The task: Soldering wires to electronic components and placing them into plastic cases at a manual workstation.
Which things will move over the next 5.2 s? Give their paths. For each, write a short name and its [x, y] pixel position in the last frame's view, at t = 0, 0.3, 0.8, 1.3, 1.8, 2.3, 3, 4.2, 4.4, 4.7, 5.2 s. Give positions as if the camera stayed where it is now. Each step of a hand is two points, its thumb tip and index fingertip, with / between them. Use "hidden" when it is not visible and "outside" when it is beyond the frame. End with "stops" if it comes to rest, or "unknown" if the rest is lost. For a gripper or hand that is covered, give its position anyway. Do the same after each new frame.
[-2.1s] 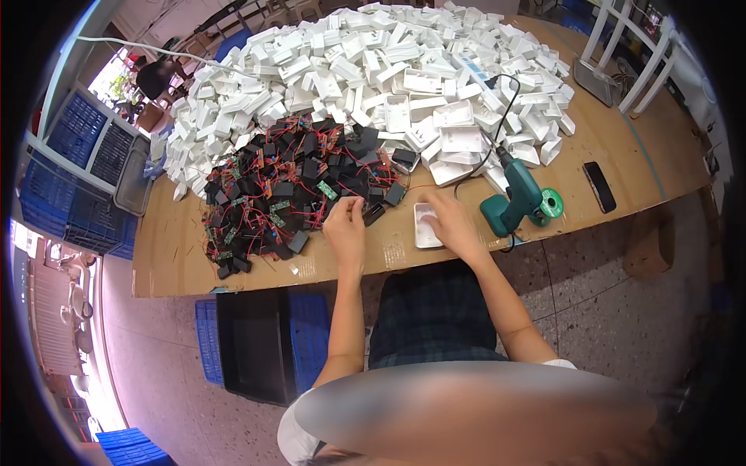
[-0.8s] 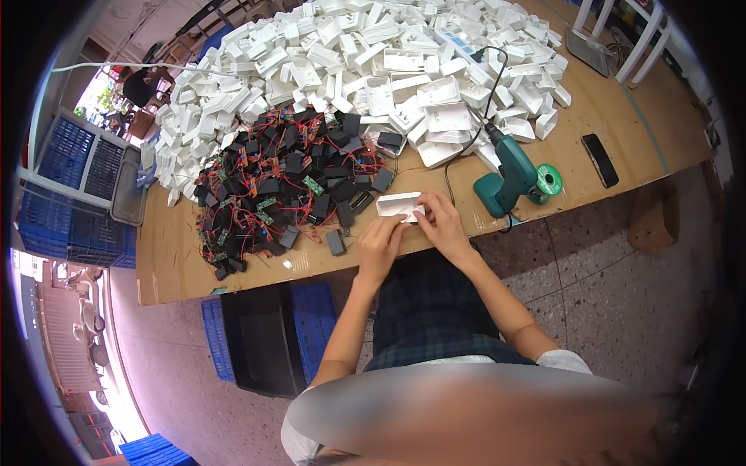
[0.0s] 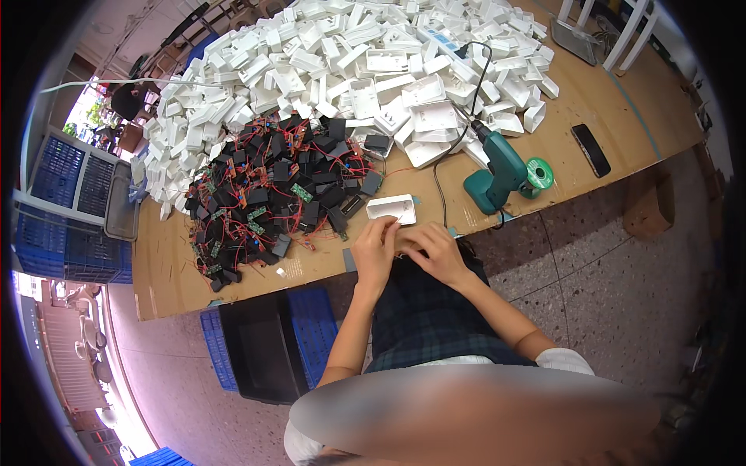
dark grey component with wires: [350, 260] [351, 256] [333, 262] [332, 260] [336, 257] stops
black smartphone: [590, 150] [590, 150] [590, 150] [587, 137] [580, 142] [576, 157] stops
teal soldering gun: [505, 167] [505, 167] [505, 167] [505, 167] [505, 167] [505, 167] [506, 171] [498, 176] [495, 173] [489, 172] [554, 225]
green solder wire spool: [537, 175] [537, 175] [537, 175] [537, 175] [537, 175] [537, 175] [538, 172] [544, 177] [551, 186] [565, 276] [573, 299]
left hand: [395, 225]/[391, 221] [395, 216]/[393, 213] [381, 224]/[378, 221] [386, 214]/[384, 212] [389, 214]/[387, 212] [392, 213]/[389, 212] [399, 212]/[396, 209] [422, 221]/[415, 208] [505, 214]/[481, 174] [512, 198]/[491, 160] [556, 254]/[564, 208]
right hand: [410, 247]/[409, 238] [404, 252]/[402, 241] [580, 154]/[604, 145] [577, 157]/[597, 138] [568, 156]/[596, 141] [511, 214]/[517, 205] [495, 188]/[499, 172] [537, 182]/[547, 144] [537, 190]/[544, 160] [574, 270]/[563, 263] [560, 301]/[562, 285]

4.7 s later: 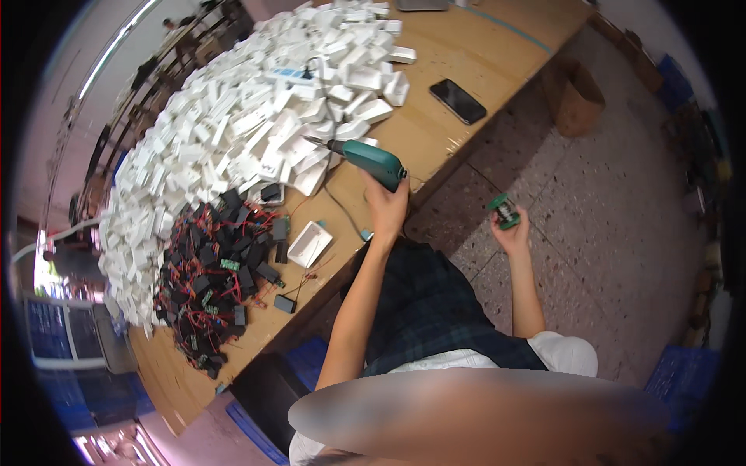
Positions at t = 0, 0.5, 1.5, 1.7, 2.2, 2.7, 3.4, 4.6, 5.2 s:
teal soldering gun: [377, 164] [459, 175] [339, 151] [361, 150] [366, 156] [366, 159] [365, 155] [372, 250] [368, 250]
left hand: [405, 174]/[368, 153] [475, 199]/[455, 154] [372, 153]/[331, 139] [400, 151]/[356, 134] [397, 168]/[357, 148] [351, 224]/[331, 207] [323, 252]/[317, 248] [317, 242]/[310, 240] [320, 241]/[313, 239]
right hand: [519, 201]/[506, 201] [529, 235]/[521, 219] [589, 203]/[584, 196] [542, 207]/[533, 203] [462, 186]/[452, 169] [419, 246]/[410, 236] [369, 167]/[365, 158] [386, 262]/[384, 246] [383, 262]/[383, 246]

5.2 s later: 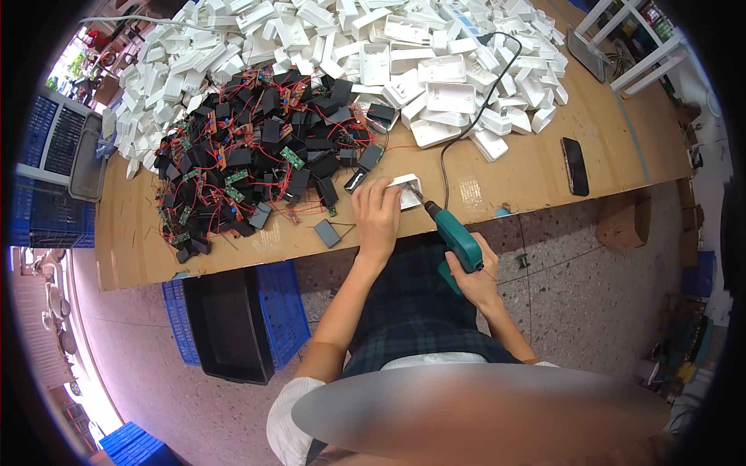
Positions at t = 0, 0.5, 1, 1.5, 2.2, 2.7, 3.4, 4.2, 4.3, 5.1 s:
teal soldering gun: [459, 243] [476, 245] [494, 250] [496, 254] [498, 255] [495, 250] [485, 256] [496, 260] [495, 260] [591, 275]
left hand: [398, 193]/[395, 188] [400, 195]/[397, 185] [421, 201]/[423, 195] [421, 200]/[424, 198] [422, 203]/[425, 198] [466, 223]/[462, 225] [456, 229]/[462, 230] [423, 202]/[429, 208] [423, 202]/[429, 209] [391, 216]/[392, 204]
right hand: [447, 255]/[456, 241] [462, 255]/[459, 248] [497, 254]/[470, 249] [492, 262]/[469, 252] [491, 262]/[468, 252] [486, 256]/[468, 244] [475, 261]/[458, 253] [489, 267]/[466, 260] [489, 267]/[466, 260] [587, 278]/[569, 274]

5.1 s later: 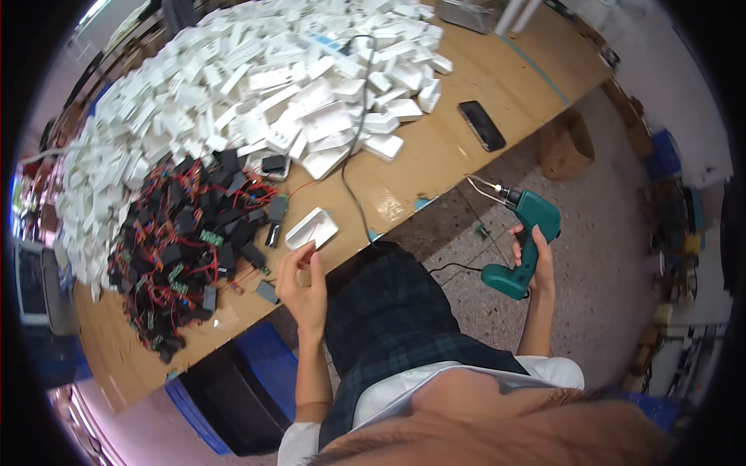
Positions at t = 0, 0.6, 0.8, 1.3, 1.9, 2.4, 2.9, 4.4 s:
teal soldering gun: [535, 221] [497, 222] [495, 219] [454, 240] [396, 257] [398, 249] [395, 250] [388, 254]
left hand: [314, 255]/[310, 244] [371, 225]/[368, 215] [336, 226]/[331, 217] [316, 248]/[308, 236] [314, 232]/[311, 230] [318, 230]/[312, 223] stops
right hand: [535, 224]/[516, 229] [505, 223]/[488, 238] [504, 221]/[486, 236] [445, 254]/[437, 240] [391, 271]/[394, 263] [396, 258]/[391, 263] [391, 262]/[387, 262] [384, 265]/[384, 272]

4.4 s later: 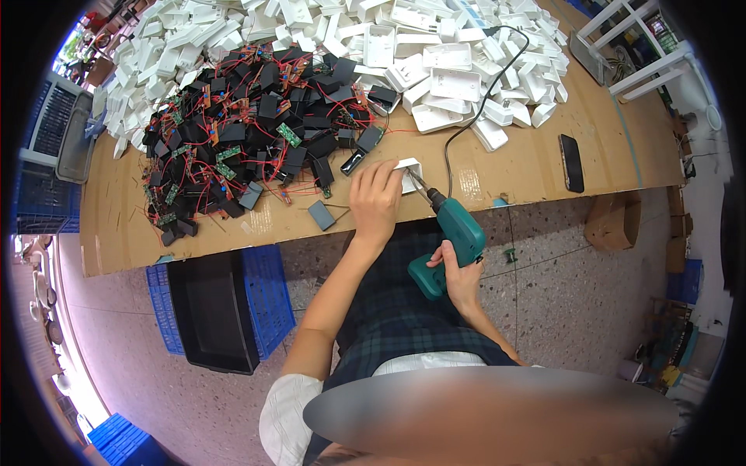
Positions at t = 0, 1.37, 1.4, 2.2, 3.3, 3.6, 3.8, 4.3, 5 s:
dark grey component with wires: [322, 216] [322, 215] [322, 215] [323, 217] [351, 207] [332, 214] stops
teal soldering gun: [459, 233] [464, 236] [464, 236] [530, 186] [525, 171] [525, 171] [525, 171] [525, 171] [507, 225]
left hand: [398, 179]/[398, 171] [397, 179]/[400, 170] [397, 179]/[399, 171] [398, 181]/[397, 169] [367, 196]/[362, 180] [385, 207]/[385, 183] [405, 215]/[407, 191] [401, 196]/[398, 195] [394, 186]/[393, 182]
right hand: [444, 241]/[438, 248] [451, 241]/[442, 241] [451, 242]/[442, 242] [514, 185]/[516, 176] [388, 211]/[390, 199] [407, 209]/[406, 202] [415, 208]/[410, 201] [467, 210]/[488, 207] [486, 236]/[481, 217]

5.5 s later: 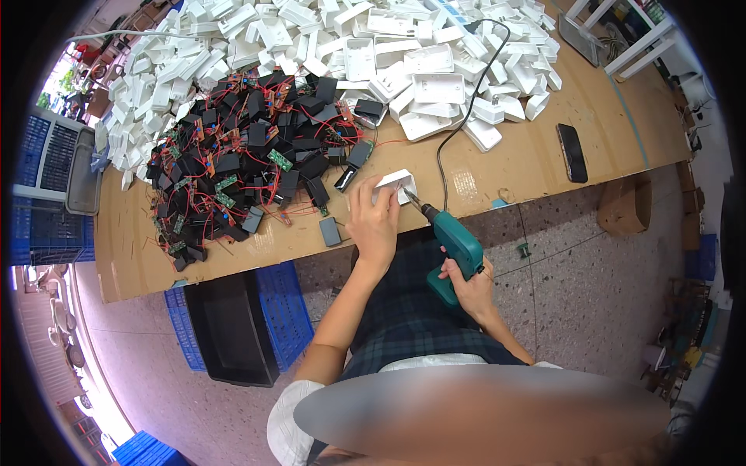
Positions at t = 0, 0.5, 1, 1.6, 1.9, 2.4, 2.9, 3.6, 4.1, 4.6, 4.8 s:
right hand: [445, 261]/[449, 248] [452, 252]/[446, 247] [455, 249]/[445, 248] [457, 247]/[445, 248] stops

